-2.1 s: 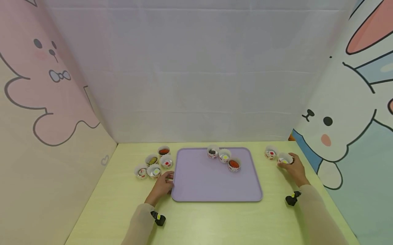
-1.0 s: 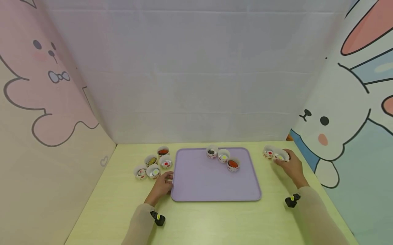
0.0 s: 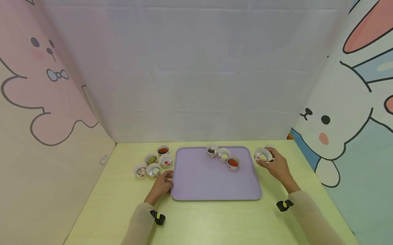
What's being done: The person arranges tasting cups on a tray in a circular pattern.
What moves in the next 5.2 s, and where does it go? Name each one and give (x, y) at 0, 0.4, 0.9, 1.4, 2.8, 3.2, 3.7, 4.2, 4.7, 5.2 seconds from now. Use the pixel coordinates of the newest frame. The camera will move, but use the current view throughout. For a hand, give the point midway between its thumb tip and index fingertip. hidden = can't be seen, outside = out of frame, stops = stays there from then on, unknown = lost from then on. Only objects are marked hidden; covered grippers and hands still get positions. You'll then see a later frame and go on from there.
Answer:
white tasting cup with yellow-centered sushi: (263, 157) (255, 161) (246, 169) (240, 174) (234, 174) stops
right hand: (260, 155) (252, 161) (243, 168) (238, 174) (234, 175) (234, 175) (236, 170) (244, 160) (256, 148) (268, 141)

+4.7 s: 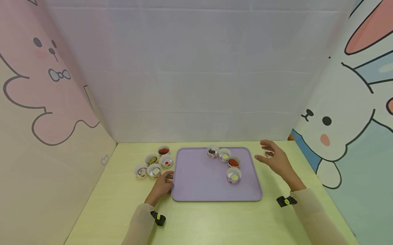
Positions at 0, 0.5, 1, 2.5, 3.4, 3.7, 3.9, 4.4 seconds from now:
right hand: (257, 149) (269, 142) (277, 139) (271, 150) (269, 152) (271, 153) stops

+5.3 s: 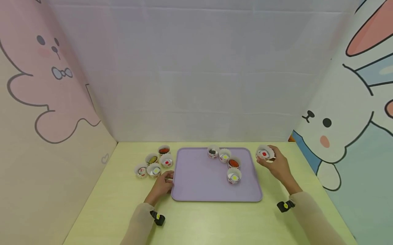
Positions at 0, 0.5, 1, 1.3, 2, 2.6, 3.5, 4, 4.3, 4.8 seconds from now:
white tasting cup with red-centered sushi: (265, 153) (255, 160) (245, 169) (239, 175) (233, 186) (231, 189) (230, 190) (229, 189) (229, 187) (227, 186)
right hand: (262, 154) (251, 160) (241, 171) (236, 176) (229, 187) (227, 189) (228, 189) (229, 189) stops

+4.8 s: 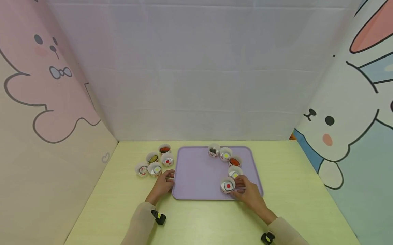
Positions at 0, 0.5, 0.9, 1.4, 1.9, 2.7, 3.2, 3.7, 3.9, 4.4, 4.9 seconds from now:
left hand: (173, 177) (173, 177) (173, 178) (173, 177) (173, 177) (174, 177) (173, 177) (171, 174) (166, 172) (146, 166) (132, 162)
right hand: (233, 187) (240, 177) (248, 171) (257, 169) (258, 168) (256, 171) stops

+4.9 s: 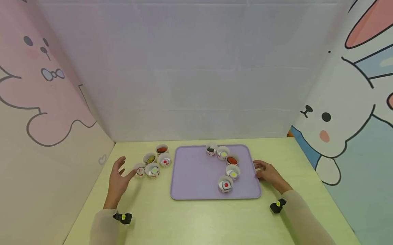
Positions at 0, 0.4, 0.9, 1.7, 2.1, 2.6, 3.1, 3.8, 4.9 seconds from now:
white tasting cup with pale pink sushi: (139, 171) (139, 171) (139, 170) (139, 170) (136, 170) (131, 164) (139, 158) (166, 160) (198, 177)
left hand: (129, 163) (131, 167) (138, 170) (141, 171) (137, 170) (133, 164) (140, 158) (168, 160) (198, 177)

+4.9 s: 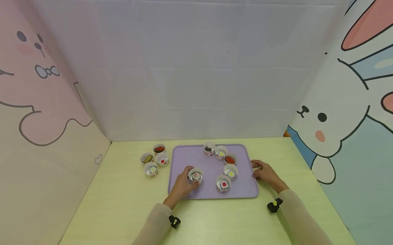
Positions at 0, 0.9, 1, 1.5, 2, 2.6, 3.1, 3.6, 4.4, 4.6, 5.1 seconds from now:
white tasting cup with pale pink sushi: (196, 176) (206, 182) stops
left hand: (196, 177) (206, 182) (206, 182) (208, 182) (205, 184) (194, 179) (179, 169) (163, 165) (145, 169) (146, 170) (148, 171)

